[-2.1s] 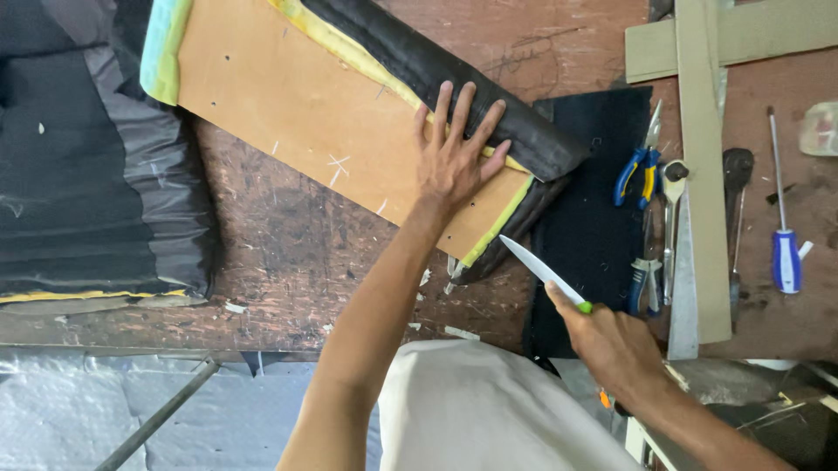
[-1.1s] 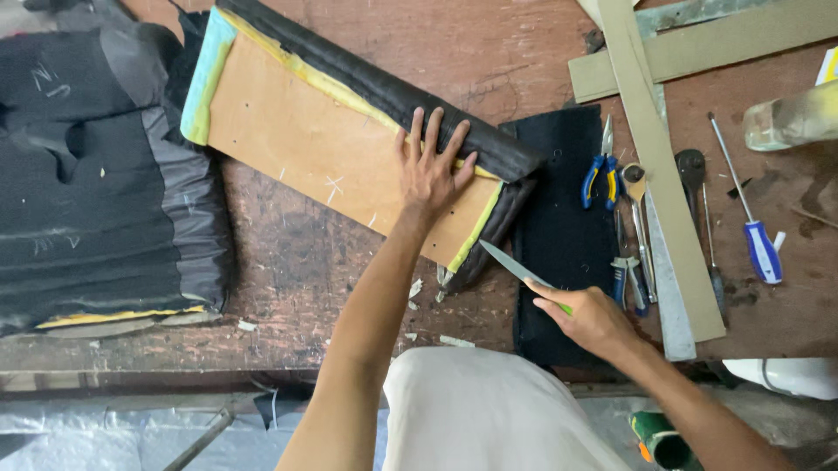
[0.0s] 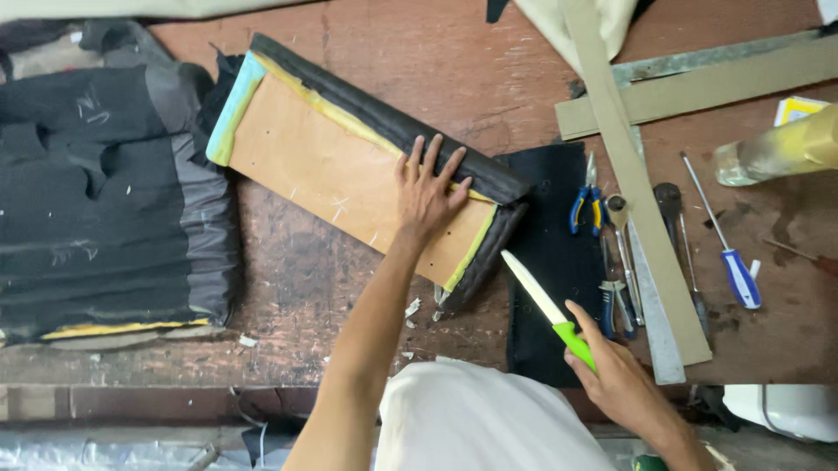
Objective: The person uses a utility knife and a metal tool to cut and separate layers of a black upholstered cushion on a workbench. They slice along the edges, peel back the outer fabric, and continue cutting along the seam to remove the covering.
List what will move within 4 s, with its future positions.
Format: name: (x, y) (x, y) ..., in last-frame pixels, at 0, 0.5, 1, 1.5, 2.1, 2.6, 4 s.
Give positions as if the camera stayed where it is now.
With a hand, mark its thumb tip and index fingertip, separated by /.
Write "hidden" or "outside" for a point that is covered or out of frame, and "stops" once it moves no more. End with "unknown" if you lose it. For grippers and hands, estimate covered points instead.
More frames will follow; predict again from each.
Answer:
green-handled knife: (551, 311) (576, 333) (551, 312) (545, 302) (548, 294) (556, 291) (542, 288)
long-nose pliers with navy and grey handles: (611, 288) (611, 288) (611, 288) (612, 295) (644, 381) (805, 460) (708, 368)
black cushion with plywood backing: (360, 167) (379, 182) stops
left hand: (469, 180)/(461, 147) (605, 357)/(645, 337) (577, 338)/(570, 322) (581, 319)/(558, 311) (582, 315)/(569, 307) (576, 308)/(581, 299) (586, 325)/(587, 316)
right hand: (564, 355)/(567, 299) (644, 359)/(622, 345) (596, 321)/(632, 296) (592, 322)/(625, 305) (602, 395)/(661, 369) (683, 408)/(790, 434) (644, 373)/(687, 342)

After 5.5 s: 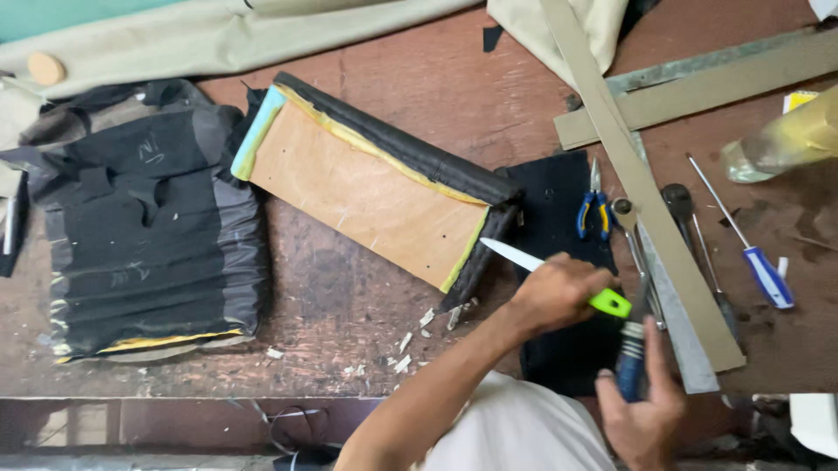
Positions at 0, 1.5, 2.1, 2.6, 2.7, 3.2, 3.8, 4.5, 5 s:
green-handled knife: (555, 276) (561, 277) (545, 256) (547, 260) (549, 261) (553, 258) (546, 253) (538, 263) (541, 267)
long-nose pliers with navy and grey handles: (634, 338) (692, 351) (714, 322) (625, 310) (741, 368) (643, 325) (632, 317) (689, 343) (645, 313)
black cushion with plywood backing: (373, 184) (373, 184) (373, 184) (373, 184) (373, 184) (373, 184) (373, 184) (359, 175) (354, 175)
left hand: (601, 303)/(608, 284) (602, 312)/(607, 298) (592, 275)/(593, 261) (585, 288)/(594, 263) (587, 292)/(595, 269) (596, 287)/(598, 272) (589, 268)/(590, 257) (568, 292)/(567, 291) (580, 307)/(589, 285)
right hand: (628, 376)/(684, 340) (659, 371)/(695, 343) (664, 365)/(731, 313) (608, 349)/(645, 302) (656, 355)/(745, 324) (610, 355)/(680, 315) (606, 339)/(645, 309) (654, 362)/(697, 332) (617, 335)/(648, 299)

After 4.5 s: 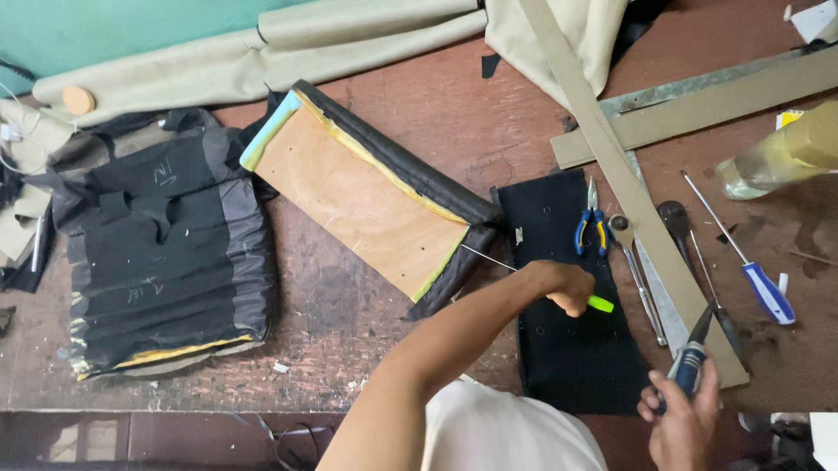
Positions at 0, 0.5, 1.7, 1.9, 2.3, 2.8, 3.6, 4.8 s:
green-handled knife: (540, 279) (540, 282) (529, 265) (537, 272) (536, 265) (534, 258) (520, 265) (518, 250)
long-nose pliers with navy and grey handles: (690, 358) (645, 329) (600, 318) (778, 375) (770, 361) (775, 367) (747, 337) (581, 293)
left hand: (570, 308)/(569, 307) (578, 321)/(587, 299) (572, 295)/(575, 280) (581, 297)/(580, 288) (580, 293)/(583, 274) (578, 284)/(578, 268) (566, 295)/(564, 280) (559, 278)/(565, 260)
right hand: (655, 378)/(699, 348) (618, 350)/(648, 315) (581, 353)/(626, 298) (688, 375)/(796, 365) (698, 379)/(814, 356) (671, 361)/(768, 353) (678, 359)/(765, 340) (569, 344)/(599, 297)

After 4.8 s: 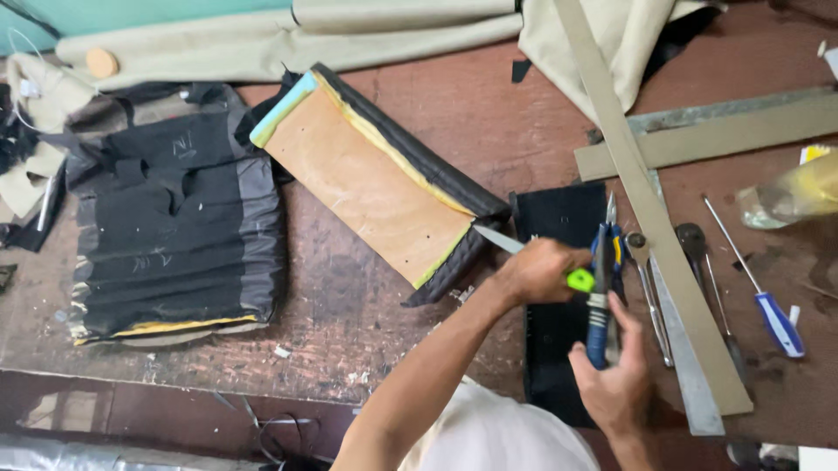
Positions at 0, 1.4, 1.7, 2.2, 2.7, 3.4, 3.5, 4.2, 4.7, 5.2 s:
green-handled knife: (534, 256) (537, 272) (531, 272) (520, 263) (521, 264) (526, 264) (528, 264) (513, 255) (506, 256) (497, 287)
long-nose pliers with navy and grey handles: (598, 304) (670, 362) (651, 345) (670, 342) (629, 371) (668, 381) (642, 391) (582, 333) (620, 374) (622, 402)
black cushion with plywood backing: (376, 181) (374, 172) (374, 172) (372, 170) (372, 170) (372, 170) (372, 170) (372, 170) (361, 163) (365, 157)
left hand: (573, 288)/(582, 271) (570, 306)/(572, 304) (559, 312)/(568, 303) (557, 296)/(557, 288) (553, 297)/(559, 287) (557, 303)/(561, 290) (557, 300)/(560, 288) (543, 290)/(546, 282) (529, 295)/(531, 293) (515, 340)/(529, 336)
right hand: (581, 354)/(618, 309) (626, 392)/(684, 360) (614, 379)/(663, 341) (621, 379)/(694, 341) (586, 366)/(649, 346) (605, 367)/(682, 358) (575, 361)/(648, 353) (541, 348)/(599, 333) (578, 378)/(634, 367) (579, 407)/(641, 397)

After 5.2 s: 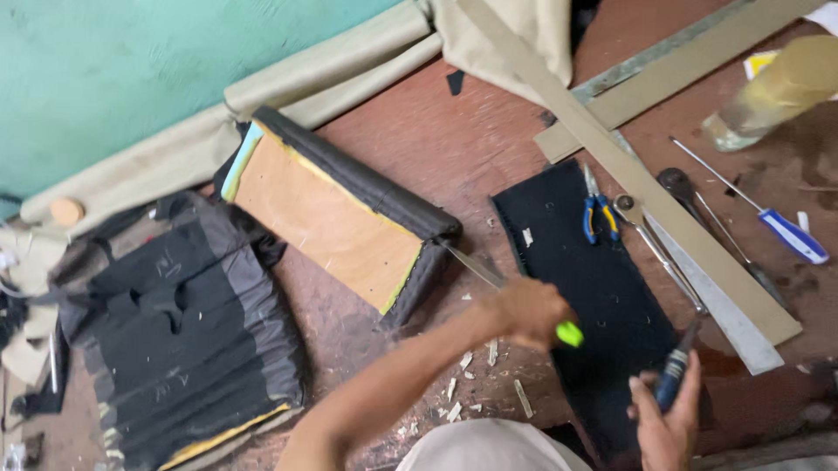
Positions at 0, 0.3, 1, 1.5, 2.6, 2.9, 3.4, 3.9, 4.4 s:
green-handled knife: (511, 292) (481, 369) (450, 333) (372, 327) (381, 256) (474, 318) (485, 324) (489, 314) (492, 311)
long-nose pliers with navy and grey handles: (677, 364) (515, 213) (479, 274) (478, 258) (480, 261) (480, 259) (477, 258) (463, 255) (453, 255)
black cushion with plywood backing: (340, 212) (330, 212) (341, 229) (338, 225) (344, 226) (344, 229) (346, 226) (331, 225) (323, 227)
left hand: (547, 339)/(559, 330) (525, 412)/(531, 392) (498, 360)/(490, 335) (417, 287)/(406, 274) (445, 257)/(432, 246) (529, 343)/(525, 331) (543, 336)/(516, 349) (548, 319)/(528, 328) (551, 316)/(533, 322)
right hand: (636, 383)/(694, 352) (485, 268)/(494, 227) (457, 264)/(459, 275) (468, 263)/(471, 273) (466, 267)/(468, 268) (470, 267)/(473, 258) (466, 269)/(466, 266) (477, 302)/(462, 271) (489, 309)/(458, 271)

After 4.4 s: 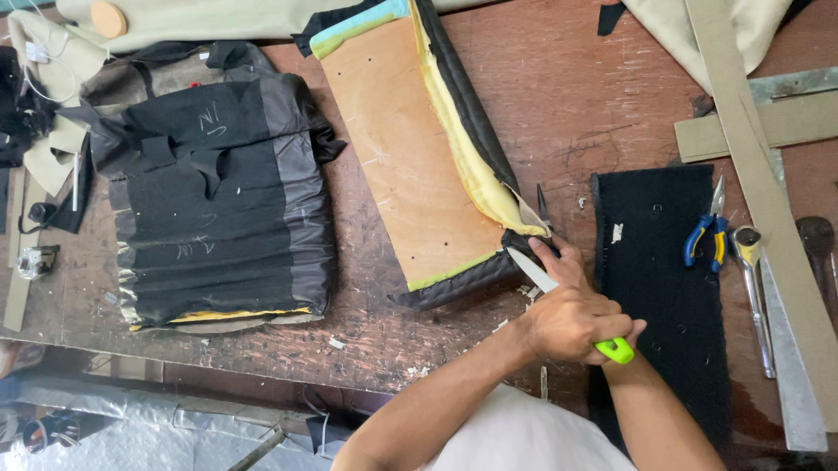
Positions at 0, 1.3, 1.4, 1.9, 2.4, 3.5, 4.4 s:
green-handled knife: (567, 304) (568, 289) (571, 293) (559, 294) (544, 299) (503, 311) (394, 337)
long-nose pliers with navy and grey handles: (546, 229) (647, 348) (716, 407) (716, 367) (622, 267) (459, 178) (489, 279)
black cushion with plywood backing: (416, 147) (415, 147) (415, 147) (412, 141) (405, 136) (391, 129) (394, 137)
left hand: (638, 336)/(611, 332) (620, 332)/(636, 311) (613, 334)/(631, 312) (604, 335)/(602, 327) (578, 338)/(591, 327) (542, 353)/(553, 343) (422, 233)/(416, 229)
right hand: (574, 305)/(538, 245) (620, 373)/(665, 332) (628, 375)/(678, 339) (667, 388)/(741, 361) (575, 293)/(613, 248) (425, 208)/(450, 160) (488, 307)/(486, 284)

